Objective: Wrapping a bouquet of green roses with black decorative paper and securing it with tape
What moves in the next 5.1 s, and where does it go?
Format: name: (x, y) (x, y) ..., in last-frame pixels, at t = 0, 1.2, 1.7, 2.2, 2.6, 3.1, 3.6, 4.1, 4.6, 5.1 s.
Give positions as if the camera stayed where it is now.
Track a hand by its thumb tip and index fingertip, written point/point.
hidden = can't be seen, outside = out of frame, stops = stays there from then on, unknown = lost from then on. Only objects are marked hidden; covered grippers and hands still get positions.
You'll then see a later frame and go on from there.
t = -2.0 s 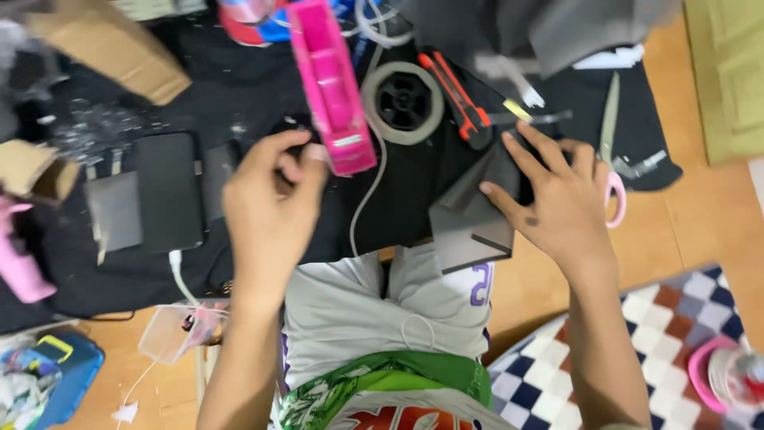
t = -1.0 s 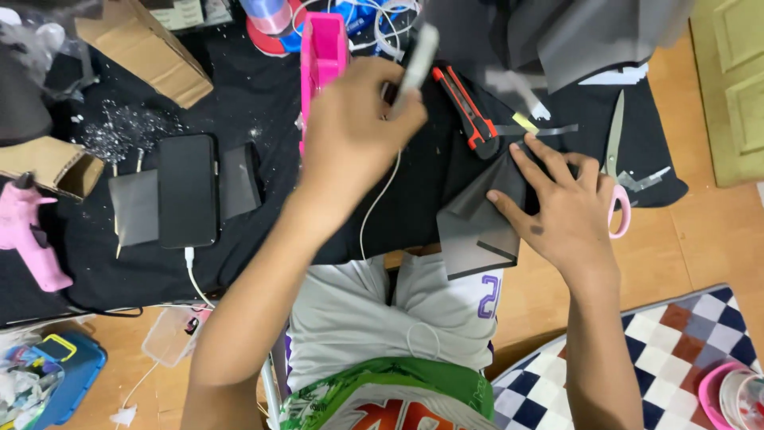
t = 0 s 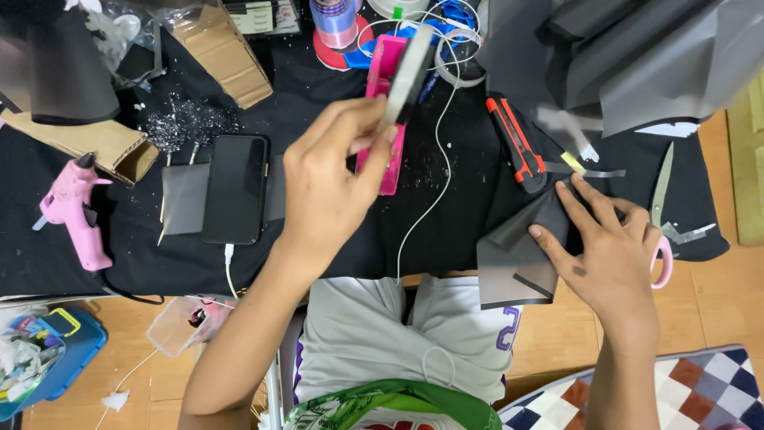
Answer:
clear tape roll with black core: (408, 74) (396, 90) (396, 88) (396, 89) (397, 96) (395, 104) (388, 104) stops
translucent black paper square: (522, 253) (524, 257) (523, 255) (523, 256) (524, 256) (525, 257) (529, 252) (553, 247) stops
left hand: (388, 127)/(389, 107) (387, 131)/(382, 112) (382, 129)/(384, 116) (384, 127)/(393, 99) (382, 114)/(390, 92) (363, 79)/(343, 113) unknown
right hand: (535, 232)/(558, 188) (540, 236)/(563, 190) (539, 235)/(563, 189) (540, 234)/(564, 189) (541, 233)/(566, 189) (541, 234)/(566, 189) (540, 234)/(566, 188) (551, 235)/(585, 183) (571, 235)/(571, 200) (593, 190)/(593, 165)

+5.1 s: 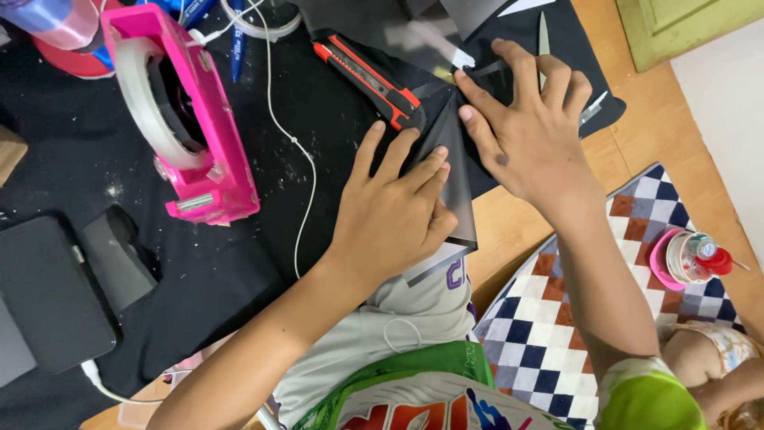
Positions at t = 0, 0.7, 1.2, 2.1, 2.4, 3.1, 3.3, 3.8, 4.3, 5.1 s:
pink tape dispenser: (183, 117) (183, 117) (183, 117) (183, 117) (183, 117) (183, 117) (183, 117) (168, 159) (124, 163) (123, 161)
clear tape roll with black core: (162, 102) (162, 102) (162, 102) (162, 102) (162, 102) (162, 102) (162, 102) (162, 102) (156, 143) (172, 149)
translucent black paper square: (448, 197) (444, 202) (443, 200) (450, 199) (451, 201) (483, 189) (473, 186) (300, 147) (298, 136) (298, 136)
left hand: (439, 201)/(444, 160) (441, 194)/(444, 162) (429, 192)/(436, 177) (459, 216)/(439, 168) (443, 203)/(442, 170) (202, 250)/(191, 227) (187, 253)/(169, 229) (227, 228)/(120, 191) (142, 198)/(81, 153) (139, 195)/(99, 197)
right hand: (466, 111)/(459, 76) (453, 149)/(458, 114) (454, 151)/(452, 116) (458, 154)/(457, 115) (451, 163)/(457, 113) (467, 186)/(485, 135) (484, 170)/(484, 137) (311, 79)/(287, 36) (199, 151)/(85, 156) (219, 147)/(119, 151)

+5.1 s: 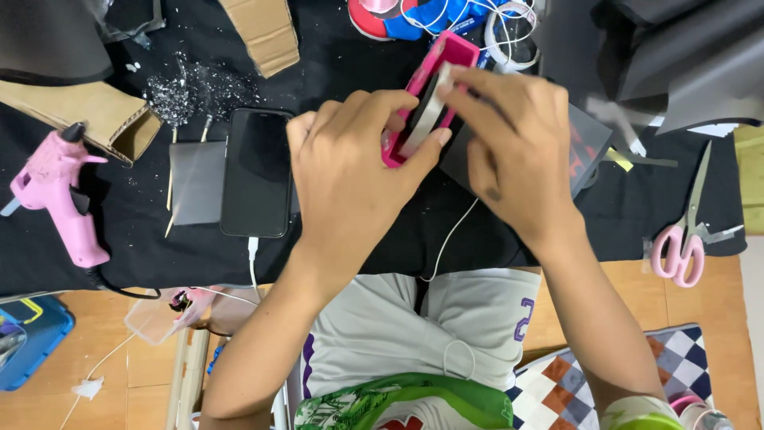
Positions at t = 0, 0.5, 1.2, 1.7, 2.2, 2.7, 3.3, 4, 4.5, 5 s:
pink tape dispenser: (427, 102) (431, 104) (430, 103) (432, 106) (430, 105) (433, 104) (449, 75) (437, 111) (440, 116) (440, 128)
left hand: (434, 129)/(413, 117) (413, 156)/(397, 164) (407, 156)/(389, 161) (408, 155)/(399, 155) (412, 157)/(397, 160) (412, 144)/(424, 119) (402, 125)/(434, 107) (417, 101)/(419, 125) (431, 108)/(437, 112) (420, 94)/(424, 117)
right hand: (494, 123)/(443, 94) (498, 106)/(452, 63) (497, 96)/(453, 56) (489, 123)/(439, 105) (501, 110)/(457, 79) (429, 145)/(457, 69) (410, 139)/(448, 77) (402, 145)/(447, 70) (409, 149)/(446, 80) (408, 154)/(452, 81)

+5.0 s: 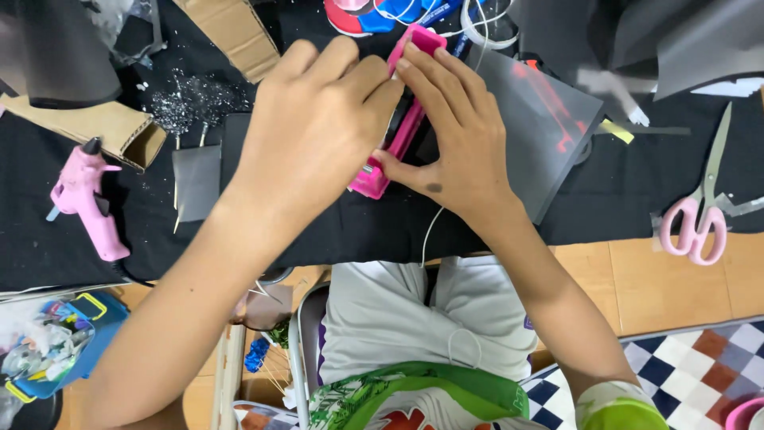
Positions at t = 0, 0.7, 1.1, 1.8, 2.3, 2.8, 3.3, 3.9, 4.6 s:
pink tape dispenser: (400, 113) (393, 115) (399, 112) (407, 110) (403, 117) (395, 113) (401, 95) (399, 91) (357, 104)
clear tape roll with black core: (396, 110) (387, 107) (400, 88) (402, 71) (397, 85) (385, 90) (395, 82) (389, 73) (390, 85)
left hand: (363, 81)/(369, 103) (341, 136)/(338, 141) (383, 128)/(366, 124) (393, 108)/(390, 111) (381, 127)/(377, 133) (360, 130)/(358, 139) (381, 112)/(373, 101) (377, 95)/(355, 119) (323, 97)/(288, 124)
right hand: (370, 142)/(400, 66) (372, 149)/(398, 67) (372, 161)/(445, 41) (379, 152)/(435, 43) (380, 148)/(410, 50) (366, 145)/(400, 48) (374, 126)/(415, 52) (372, 121)/(402, 33) (363, 163)/(434, 47)

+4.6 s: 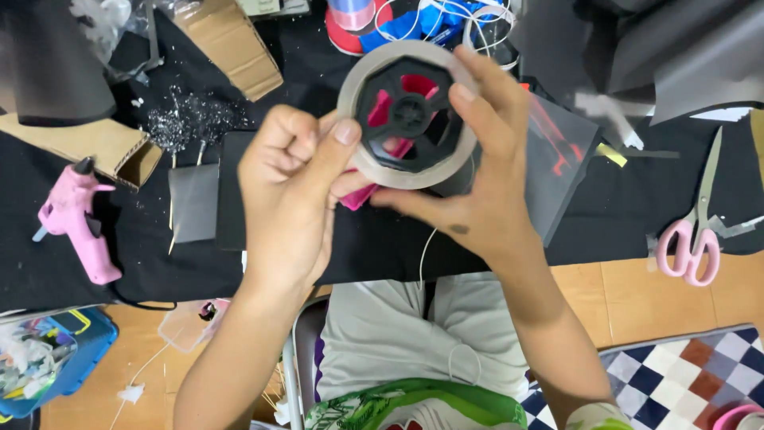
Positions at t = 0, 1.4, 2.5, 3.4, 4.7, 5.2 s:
pink tape dispenser: (380, 137) (387, 135) (394, 132) (379, 139) stops
clear tape roll with black core: (408, 115) (400, 126) (397, 126) (385, 126) (390, 128) (392, 130)
left hand: (345, 129)/(308, 156) (344, 215)/(356, 218) (366, 194)/(374, 200) (342, 175)/(326, 148) (363, 175)/(365, 161) (351, 235)/(327, 229)
right hand: (381, 192)/(462, 86) (417, 113)/(393, 63) (381, 171)/(396, 72) (372, 173)/(381, 73) (377, 179)/(388, 75) (369, 184)/(430, 41)

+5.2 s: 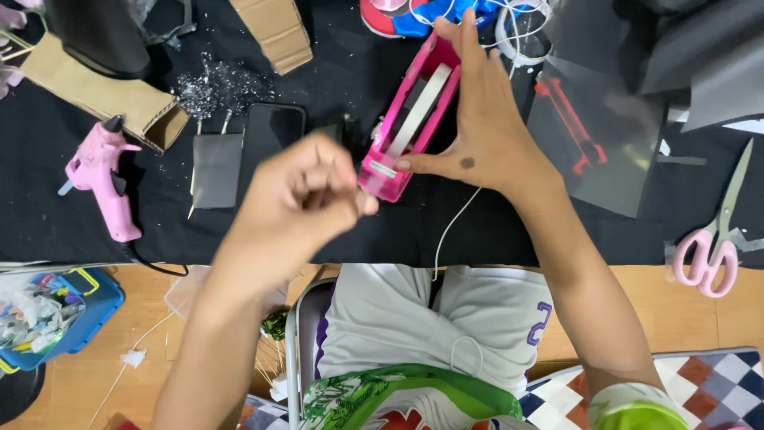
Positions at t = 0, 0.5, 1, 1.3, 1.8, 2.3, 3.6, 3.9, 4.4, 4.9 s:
translucent black paper square: (593, 135) (593, 135) (593, 135) (593, 135) (593, 139) (596, 204) (554, 215) (560, 218) (553, 237) (537, 240)
strip of clear tape: (374, 185) (371, 223) (373, 219) (370, 221) hidden hidden hidden hidden hidden hidden
left hand: (372, 206)/(350, 197) (353, 242)/(366, 236) (359, 243)/(369, 237) (353, 244)/(358, 226) (435, 290)/(444, 277) (546, 241)/(563, 237) (538, 213)/(533, 209) (541, 217)/(537, 213) (481, 238)/(506, 235) (469, 241)/(484, 221)
right hand: (391, 162)/(470, 17) (402, 166)/(458, 69) (386, 195)/(400, 177) (390, 196)/(400, 176) (571, 192)/(572, 182) (594, 265)/(592, 263) (628, 248)/(603, 233) (631, 242)/(632, 230) (615, 275)/(629, 269) (568, 293)/(589, 262)

